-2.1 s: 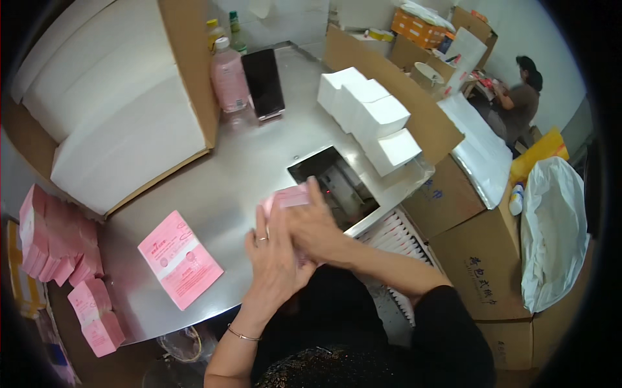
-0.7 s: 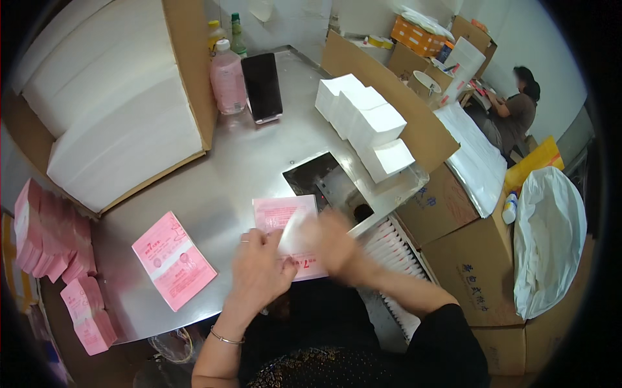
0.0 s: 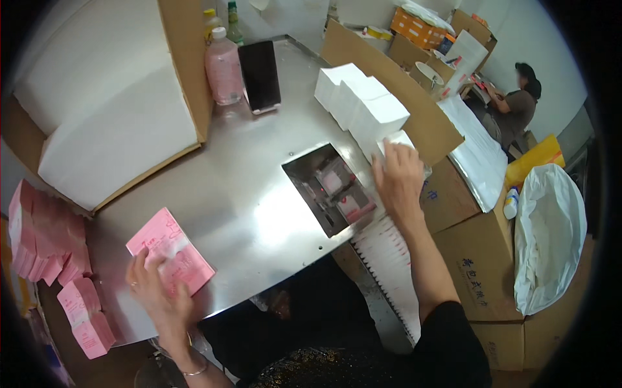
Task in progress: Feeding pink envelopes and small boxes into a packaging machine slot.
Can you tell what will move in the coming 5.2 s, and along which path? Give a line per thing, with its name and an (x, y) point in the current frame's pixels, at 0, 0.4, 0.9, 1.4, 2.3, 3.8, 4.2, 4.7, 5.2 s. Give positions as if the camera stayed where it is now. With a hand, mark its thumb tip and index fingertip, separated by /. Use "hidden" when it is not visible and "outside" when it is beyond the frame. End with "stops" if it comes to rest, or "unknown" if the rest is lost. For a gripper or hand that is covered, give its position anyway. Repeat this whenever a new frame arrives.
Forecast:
pink tissue wrapper: (171, 254) (255, 235) (281, 218) (276, 224) (297, 226) hidden hidden hidden hidden
pink tissue wrapper: hidden hidden hidden hidden hidden (272, 222) (274, 224) (289, 223) (334, 189)
folded white tissues: (397, 145) (397, 144) (338, 176) (258, 217) hidden hidden hidden hidden hidden
folded white tissues: hidden hidden hidden (396, 146) (293, 231) hidden hidden hidden hidden
folded white tissues: hidden hidden hidden hidden hidden hidden (393, 150) (290, 235) hidden
left hand: (180, 280)/(175, 270) (251, 264)/(259, 242) (291, 254)/(276, 218) (298, 245)/(274, 228) (290, 258)/(284, 217) (279, 246)/(272, 218) (291, 241)/(270, 219) (289, 258)/(284, 216) (206, 282)/(206, 275)
right hand: (375, 164)/(377, 152) (392, 158)/(392, 145) (290, 240)/(285, 231) (385, 160)/(387, 158) (292, 248)/(282, 233) (310, 229)/(305, 219) (380, 165)/(384, 159) (294, 253)/(284, 237) (351, 181)/(354, 175)

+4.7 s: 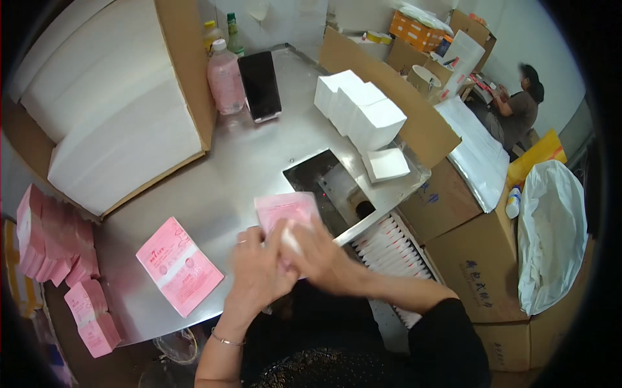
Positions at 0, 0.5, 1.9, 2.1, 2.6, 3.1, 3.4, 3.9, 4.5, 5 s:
pink tissue wrapper: (289, 228) (333, 194) hidden hidden hidden hidden hidden hidden hidden hidden
pink tissue wrapper: hidden (178, 261) (276, 226) (289, 231) (291, 207) (345, 197) (345, 197) hidden hidden hidden
pink tissue wrapper: hidden hidden hidden hidden hidden (182, 261) (231, 242) (283, 230) (276, 229) (278, 225)
folded white tissues: hidden hidden hidden hidden (380, 170) (384, 163) (382, 165) (287, 247) (265, 220) hidden
folded white tissues: hidden hidden hidden hidden hidden hidden hidden (380, 175) (376, 172) (272, 233)
left hand: (289, 262)/(283, 221) (208, 285)/(207, 278) (294, 246)/(273, 229) (293, 250)/(280, 232) (288, 260)/(281, 221) (184, 291)/(177, 276) (234, 271)/(236, 261) (287, 267)/(273, 231) (299, 249)/(274, 221) (287, 246)/(272, 225)
right hand: (294, 258)/(284, 242) (349, 186)/(352, 179) (376, 173)/(380, 174) (382, 174)/(383, 165) (294, 218)/(290, 207) (370, 180)/(376, 180) (372, 178)/(375, 179) (291, 265)/(282, 254) (375, 184)/(377, 184) (375, 124)/(377, 118)

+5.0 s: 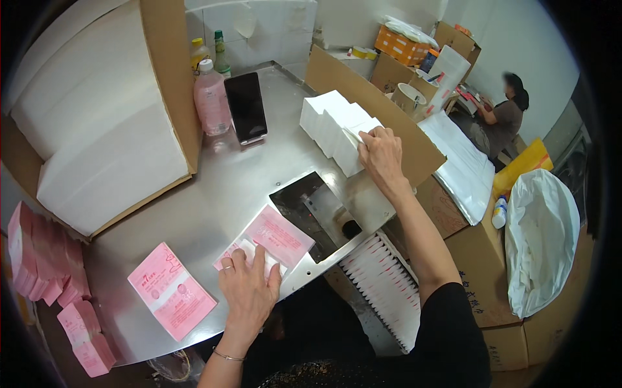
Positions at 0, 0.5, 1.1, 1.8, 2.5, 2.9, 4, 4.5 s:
pink tissue wrapper: (265, 247) (269, 248) (272, 225) (330, 216) hidden hidden hidden hidden
pink tissue wrapper: hidden hidden hidden (177, 274) (264, 261) (278, 248) (281, 254) (314, 219)
stack of white tissues: (360, 145) (360, 145) (360, 145) (356, 170) (365, 175) stops
left hand: (275, 269)/(260, 248) (283, 271)/(261, 254) (274, 273)/(261, 234) (180, 290)/(170, 275) (269, 277)/(263, 271) (288, 285)/(268, 249) (279, 288)/(272, 245) (204, 305)/(203, 294)
right hand: (359, 145)/(361, 140) (357, 147)/(360, 144) (266, 234)/(263, 219) (348, 179)/(359, 155) (367, 173)/(367, 163) (281, 271)/(276, 253) (284, 285)/(272, 269) (332, 205)/(331, 197)

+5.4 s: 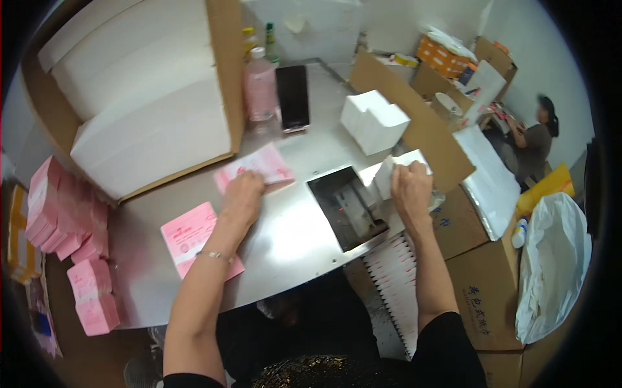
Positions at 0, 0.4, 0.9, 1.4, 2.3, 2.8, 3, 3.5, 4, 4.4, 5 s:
pink tissue wrapper: (255, 172) (283, 236) (296, 244) (293, 238) (315, 241) (320, 214) (338, 208) (366, 214) hidden hidden hidden
pink tissue wrapper: hidden hidden hidden hidden hidden (197, 243) (198, 242) (201, 239) (307, 237) (295, 234) (313, 247)
folded white tissues: (410, 162) (409, 162) (306, 243) hidden hidden hidden hidden hidden hidden hidden hidden
folded white tissues: hidden hidden hidden hidden hidden hidden hidden (411, 165) (302, 252) (278, 222) hidden
folded white tissues: hidden hidden hidden hidden hidden hidden hidden hidden hidden (411, 168) (332, 218)
left hand: (255, 186)/(258, 183) (263, 239)/(254, 212) (298, 270)/(296, 242) (298, 255)/(294, 228) (309, 264)/(306, 246) (275, 261)/(276, 236) (209, 262)/(207, 249) (205, 256)/(205, 250) (310, 271)/(295, 232) (295, 254)/(288, 231) (306, 270)/(304, 243)
right hand: (395, 171)/(398, 175) (395, 171)/(398, 174) (327, 253)/(319, 239) (372, 199)/(374, 185) (402, 182)/(400, 169) (320, 215)/(319, 206) (350, 217)/(351, 218) (400, 176)/(402, 177) (309, 266)/(304, 251) (387, 189)/(392, 182) (350, 241)/(343, 225)

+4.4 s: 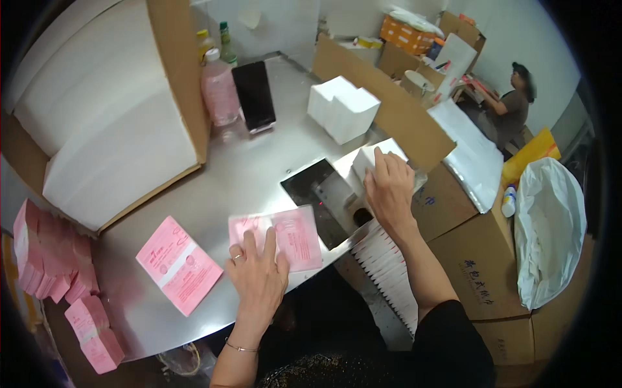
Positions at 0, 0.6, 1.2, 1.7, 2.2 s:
pink tissue wrapper: (275, 240) (297, 250) (320, 213) (343, 204) hidden
pink tissue wrapper: hidden hidden (181, 264) (199, 250) (289, 240)
folded white tissues: (386, 152) (311, 217) hidden hidden hidden
left hand: (279, 259)/(268, 237) (294, 274)/(287, 247) (247, 294)/(247, 287) (214, 282)/(211, 269) (291, 271)/(274, 237)
right hand: (364, 178)/(368, 170) (334, 237)/(323, 223) (334, 209)/(336, 209) (377, 164)/(379, 164) (293, 269)/(284, 254)

